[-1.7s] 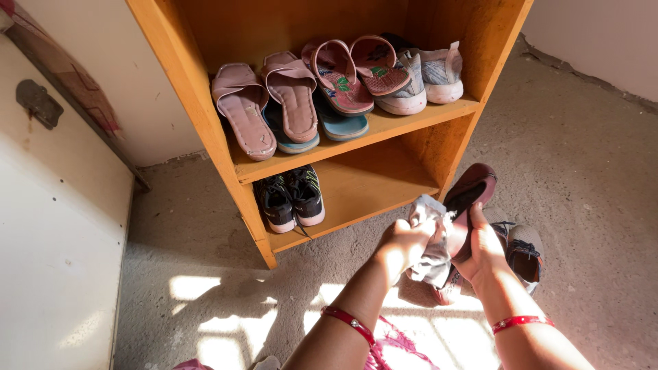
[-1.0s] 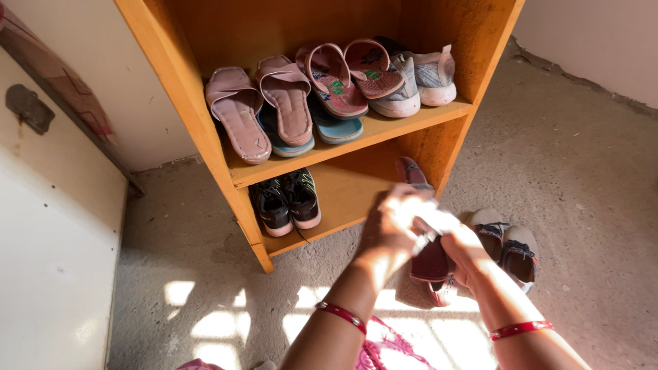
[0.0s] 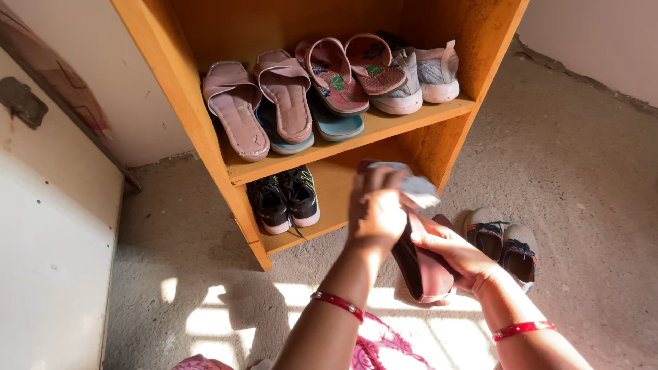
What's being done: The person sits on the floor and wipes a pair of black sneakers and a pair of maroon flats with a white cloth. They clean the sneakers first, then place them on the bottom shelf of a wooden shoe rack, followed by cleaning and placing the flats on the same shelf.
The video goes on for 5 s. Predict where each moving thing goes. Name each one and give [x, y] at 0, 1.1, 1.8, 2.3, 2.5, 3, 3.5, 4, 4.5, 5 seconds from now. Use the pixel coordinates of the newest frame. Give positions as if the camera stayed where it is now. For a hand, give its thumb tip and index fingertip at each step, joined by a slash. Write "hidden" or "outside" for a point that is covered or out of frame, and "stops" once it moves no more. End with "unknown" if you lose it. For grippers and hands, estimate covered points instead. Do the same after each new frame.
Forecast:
white-grey cloth: [411, 188] [408, 198] [380, 194] [398, 211] [414, 223] [410, 258] [391, 276] [383, 274] [393, 269] [393, 268]
maroon flat with braided trim: hidden hidden [404, 233] [413, 217] [424, 204] [416, 204] [405, 212] [419, 334] stops
maroon flat with braided trim: [443, 226] [443, 226] [443, 226] [443, 226] [443, 226] [443, 226] [443, 226] [443, 226] [438, 164] [448, 148]
left hand: [399, 201]/[404, 178] [395, 209]/[407, 187] [386, 199]/[387, 182] [395, 208]/[396, 191] [412, 216]/[412, 203] [417, 255]/[404, 235] [401, 265]/[391, 255] [397, 264]/[390, 258] [399, 263]/[393, 259] [410, 257]/[399, 264]
right hand: [418, 236]/[403, 220] [419, 246]/[410, 202] [418, 225]/[426, 186] [430, 222]/[442, 188] [444, 216]/[458, 185] [434, 225]/[437, 214] [407, 259]/[404, 248] [412, 272]/[407, 253] [434, 284]/[432, 260] [423, 267]/[425, 265]

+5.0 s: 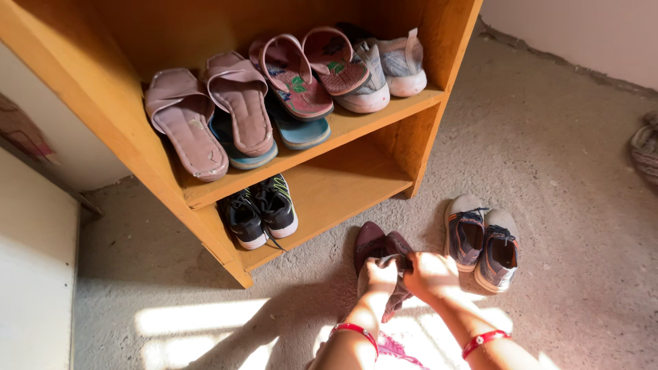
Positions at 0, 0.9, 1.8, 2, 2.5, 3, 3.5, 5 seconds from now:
white-grey cloth: [378, 269] [394, 281] [418, 227] [394, 217] [392, 218] [402, 247] [401, 197] [380, 233]
maroon flat with braided trim: [399, 267] [437, 277] [412, 243] [405, 247] [407, 254] [408, 265] [400, 279] [410, 234]
left hand: [395, 258]/[383, 265] [403, 278]/[407, 262] [403, 225]/[406, 222] [386, 211]/[386, 217] [395, 219]/[394, 216] [397, 243]/[404, 235] [405, 210]/[398, 184] [378, 211]/[371, 209]
right hand: [408, 270]/[409, 266] [455, 231]/[464, 219] [422, 218]/[419, 214] [408, 221]/[406, 216] [415, 218]/[414, 212] [422, 218]/[416, 211] [402, 240]/[397, 202] [448, 211]/[414, 219]

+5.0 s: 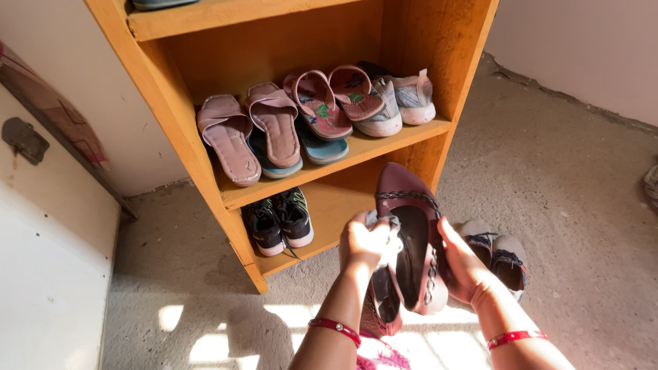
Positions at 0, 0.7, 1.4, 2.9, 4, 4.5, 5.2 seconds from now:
white-grey cloth: [386, 234] [371, 202] [427, 262] [453, 251] [450, 263] [439, 254] [408, 223]
maroon flat with braided trim: [411, 238] [403, 267] [447, 230] [435, 210] [423, 227] [413, 226] [408, 256]
left hand: [385, 216]/[379, 215] [374, 207]/[369, 193] [432, 269]/[435, 261] [433, 243]/[439, 224] [439, 255]/[443, 250] [428, 257]/[431, 236] [400, 227]/[401, 208]
right hand: [444, 219]/[416, 227] [414, 237]/[395, 253] [467, 218]/[442, 223] [448, 222]/[438, 220] [447, 231]/[427, 225] [431, 235]/[417, 230] [410, 250]/[400, 232]

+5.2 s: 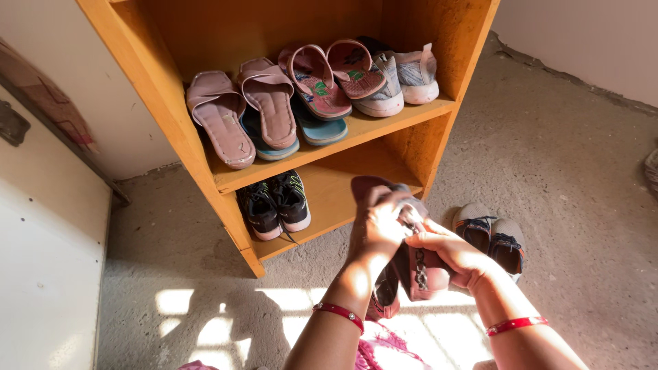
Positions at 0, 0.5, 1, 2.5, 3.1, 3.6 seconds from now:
white-grey cloth: [409, 210] [408, 215] [400, 237] [409, 266] [409, 240] [388, 203]
maroon flat with braided trim: [383, 286] [383, 286] [383, 286] [388, 201] [377, 174] [332, 147]
maroon flat with braided trim: [409, 245] [408, 227] [417, 246] [421, 254] [407, 232] [386, 194]
left hand: [401, 214]/[402, 194] [406, 221]/[397, 204] [395, 239]/[400, 235] [406, 275]/[403, 266] [403, 258]/[398, 249] [383, 224]/[376, 214]
right hand: [412, 239]/[400, 220] [419, 222]/[414, 199] [426, 247]/[432, 223] [416, 279]/[407, 275] [420, 260]/[410, 257] [392, 218]/[389, 219]

